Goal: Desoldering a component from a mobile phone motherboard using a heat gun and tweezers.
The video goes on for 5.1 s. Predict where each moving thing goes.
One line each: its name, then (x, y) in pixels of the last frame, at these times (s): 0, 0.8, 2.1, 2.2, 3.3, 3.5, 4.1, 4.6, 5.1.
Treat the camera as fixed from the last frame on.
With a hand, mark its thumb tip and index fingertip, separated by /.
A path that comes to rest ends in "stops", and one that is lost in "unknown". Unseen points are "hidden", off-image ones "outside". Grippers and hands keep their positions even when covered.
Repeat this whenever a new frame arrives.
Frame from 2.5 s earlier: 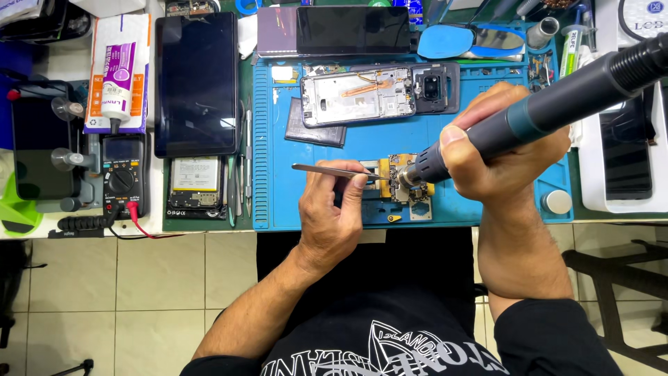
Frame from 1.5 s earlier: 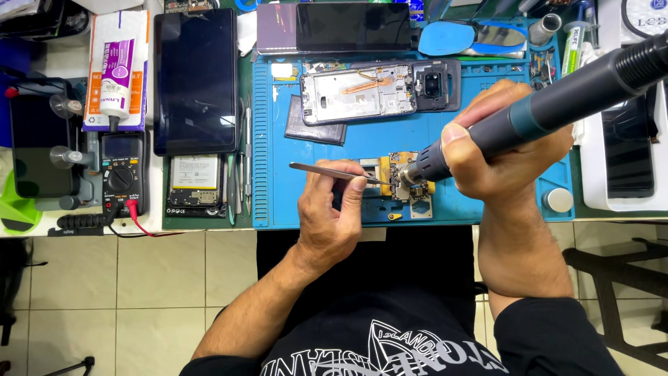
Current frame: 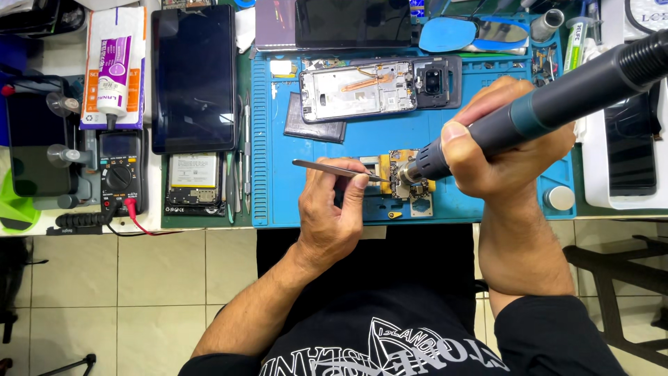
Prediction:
dark gray hot air gun: (532, 115) (533, 114) (519, 110) (514, 108) (528, 108) (527, 108) (556, 151) (559, 152) (545, 145)
metal tweezers: (339, 171) (334, 171) (310, 181) (309, 183) (259, 145) stops
left hand: (360, 175)/(361, 171) (356, 176)/(359, 171) (337, 179)/(336, 170) (336, 179)/(336, 171) (360, 228)/(334, 150) (361, 229)/(336, 165) (357, 229)/(336, 167) (357, 229)/(336, 163) (357, 228)/(336, 161)
right hand: (452, 123)/(465, 125) (451, 124)/(466, 124) (434, 123)/(448, 124) (434, 128)/(446, 129) (454, 119)/(465, 120) (451, 121)/(463, 121) (474, 144)/(491, 145) (474, 144)/(490, 146) (464, 143)/(480, 143)

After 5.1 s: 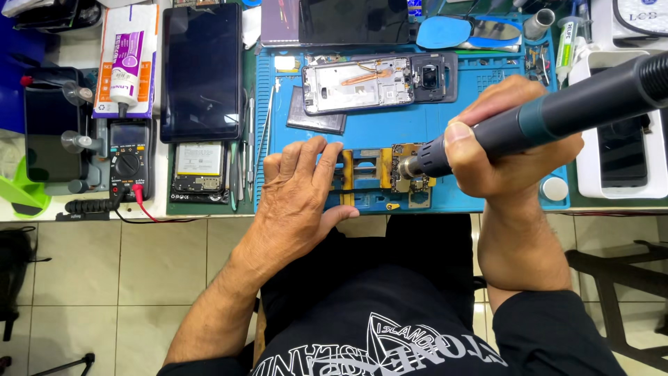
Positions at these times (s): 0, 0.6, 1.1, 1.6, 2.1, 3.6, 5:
dark gray hot air gun: (532, 123) (524, 112) (501, 97) (502, 94) (501, 96) (511, 98) (512, 98)
metal tweezers: (266, 128) (266, 128) (266, 128) (266, 128) (253, 115) (333, 148) (335, 146)
left hand: (355, 215)/(336, 147) (358, 213)/(339, 146) (289, 149)/(276, 122) (250, 141)/(258, 135) (252, 147)/(257, 144) (358, 155)/(359, 152) (359, 155)/(361, 152)
right hand: (457, 124)/(471, 124) (448, 118)/(460, 116) (432, 107)/(447, 108) (434, 107)/(447, 108) (433, 108)/(446, 109) (444, 104)/(457, 103) (443, 105)/(456, 106)

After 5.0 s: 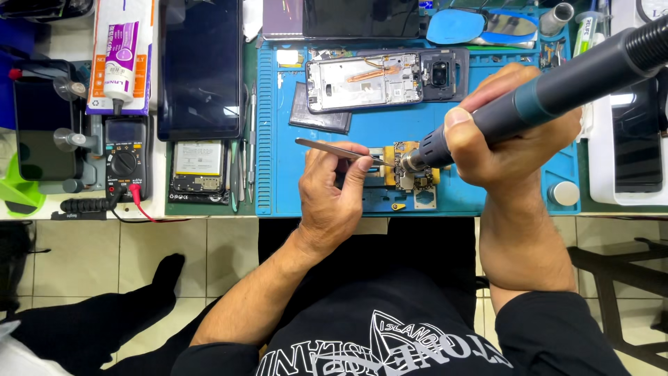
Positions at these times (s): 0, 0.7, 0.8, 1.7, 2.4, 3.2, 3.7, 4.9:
metal tweezers: (343, 153) (343, 152) (342, 152) (343, 152) (344, 153) (344, 153) (344, 153) (328, 154)
left hand: (366, 157)/(367, 154) (366, 157)/(367, 154) (366, 157)/(367, 154) (366, 157)/(367, 154) (366, 157)/(367, 154) (366, 157)/(367, 155) (366, 157)/(367, 155) (353, 156)/(353, 151)

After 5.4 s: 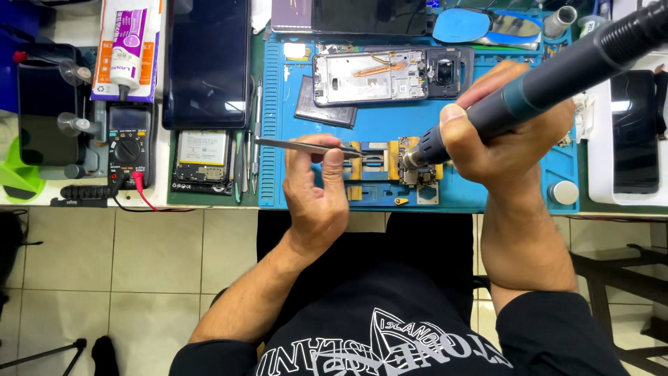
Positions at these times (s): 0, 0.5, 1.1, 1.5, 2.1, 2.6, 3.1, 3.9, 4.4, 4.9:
dark gray hot air gun: (522, 97) (515, 89) (536, 93) (560, 114) (547, 118) (532, 125) (526, 126) (517, 113) (517, 104) (571, 100)
metal tweezers: (308, 147) (259, 113) (270, 122) stops
left hand: (332, 152)/(337, 145) (268, 133)/(263, 141) (365, 210)/(341, 140) (365, 217)/(339, 141) (364, 212)/(341, 138) (364, 214)/(339, 140) (364, 213)/(339, 138) (365, 211)/(339, 140) (364, 210)/(339, 140) (364, 214)/(333, 129)
right hand: (451, 104)/(466, 105) (448, 99)/(462, 105) (468, 99)/(483, 100) (481, 114)/(495, 111) (464, 120)/(479, 123) (451, 124)/(467, 126) (443, 129)/(461, 133) (442, 119)/(459, 123) (446, 108)/(461, 114) (520, 87)/(528, 91)

